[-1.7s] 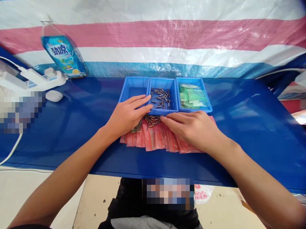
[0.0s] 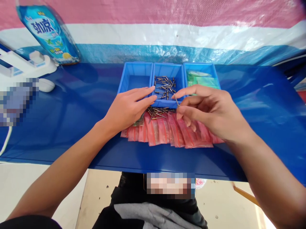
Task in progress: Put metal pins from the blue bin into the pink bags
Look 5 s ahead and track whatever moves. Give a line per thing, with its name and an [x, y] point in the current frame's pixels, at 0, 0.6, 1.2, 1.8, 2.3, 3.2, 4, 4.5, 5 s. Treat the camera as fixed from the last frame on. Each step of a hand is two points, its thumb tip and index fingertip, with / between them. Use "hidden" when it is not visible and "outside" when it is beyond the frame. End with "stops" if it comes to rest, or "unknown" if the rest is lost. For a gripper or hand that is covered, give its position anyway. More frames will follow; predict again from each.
small metal pin: hidden hidden [171, 110] [178, 97] hidden hidden hidden hidden hidden
right hand: [177, 109]/[176, 100] [183, 110]/[171, 109] [178, 108]/[174, 112] [186, 97]/[185, 96] [184, 102]/[178, 100] [176, 117]/[167, 115] [180, 103]/[177, 98] [179, 104]/[168, 103] [172, 114]/[165, 111]

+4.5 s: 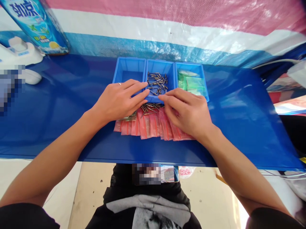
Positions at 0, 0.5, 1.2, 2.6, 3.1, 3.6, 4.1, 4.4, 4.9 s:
left hand: [145, 100]/[146, 93] [144, 101]/[148, 93] [144, 102]/[150, 94] [140, 99]/[148, 94] [149, 95]/[147, 92] [144, 99]/[151, 94] stops
right hand: [168, 101]/[158, 100] [163, 110]/[156, 108] [161, 109]/[154, 105] [166, 111]/[158, 107] [164, 112]/[157, 108] [160, 108]/[153, 105] [165, 107]/[163, 110] [175, 98]/[169, 87] [153, 110]/[151, 112]

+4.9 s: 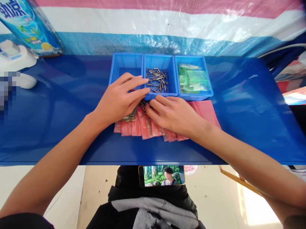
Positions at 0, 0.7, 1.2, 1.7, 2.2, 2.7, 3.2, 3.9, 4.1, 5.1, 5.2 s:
left hand: [142, 96]/[149, 91] [142, 96]/[149, 89] [142, 96]/[154, 91] [144, 97]/[151, 91] [143, 96]/[152, 88] [145, 98]/[151, 97] [146, 99]/[151, 98] [145, 98]/[150, 98] [145, 99]/[151, 97] [140, 93]/[151, 90] [139, 92]/[149, 89]
right hand: [154, 108]/[151, 110] [169, 96]/[163, 88] [156, 109]/[148, 107] [156, 107]/[149, 106] [164, 101]/[156, 105] [174, 91]/[166, 81] [159, 109]/[155, 111] [171, 94]/[167, 86] [167, 104]/[155, 103] [179, 89]/[176, 82] [184, 86]/[182, 73]

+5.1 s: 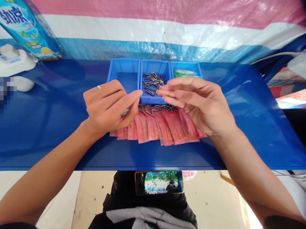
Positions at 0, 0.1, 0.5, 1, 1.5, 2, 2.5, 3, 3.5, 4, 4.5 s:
left hand: [136, 97]/[147, 94] [135, 96]/[145, 94] [133, 96]/[144, 92] [134, 96]/[142, 93] [141, 101]/[148, 91] [139, 100]/[148, 96] [139, 100]/[147, 96] [139, 96]/[144, 91] [137, 93]/[141, 90] [137, 97]/[144, 93] [139, 98]/[144, 94]
right hand: [174, 93]/[172, 86] [179, 90]/[176, 78] [155, 114]/[148, 111] [152, 115]/[146, 113] [160, 109]/[151, 107] [172, 96]/[167, 81] [171, 100]/[164, 98] [166, 110]/[157, 112] [158, 115]/[160, 106] [164, 112]/[152, 112] [158, 113]/[146, 110]

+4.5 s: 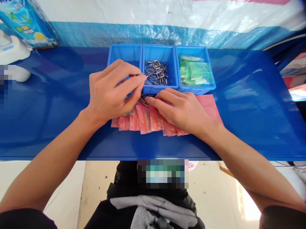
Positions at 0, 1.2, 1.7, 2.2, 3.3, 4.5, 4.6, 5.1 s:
right hand: [160, 102]/[148, 99] [150, 103]/[147, 105] [167, 91]/[169, 81] [171, 87]/[163, 76] [152, 103]/[147, 106] [166, 100]/[160, 102] [166, 104]/[159, 104] [165, 95]/[164, 94]

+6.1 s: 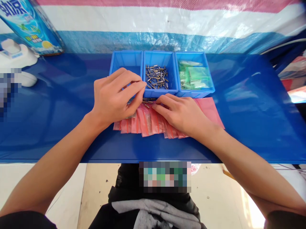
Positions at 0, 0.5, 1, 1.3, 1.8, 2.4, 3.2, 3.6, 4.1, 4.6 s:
right hand: [162, 107]/[156, 108] [161, 107]/[154, 106] [160, 110]/[157, 109] [160, 108]/[153, 104] [158, 104]/[153, 108] [169, 91]/[161, 81] [152, 106]/[151, 111] [158, 101]/[158, 98] [152, 112]/[143, 109] [161, 106]/[154, 104]

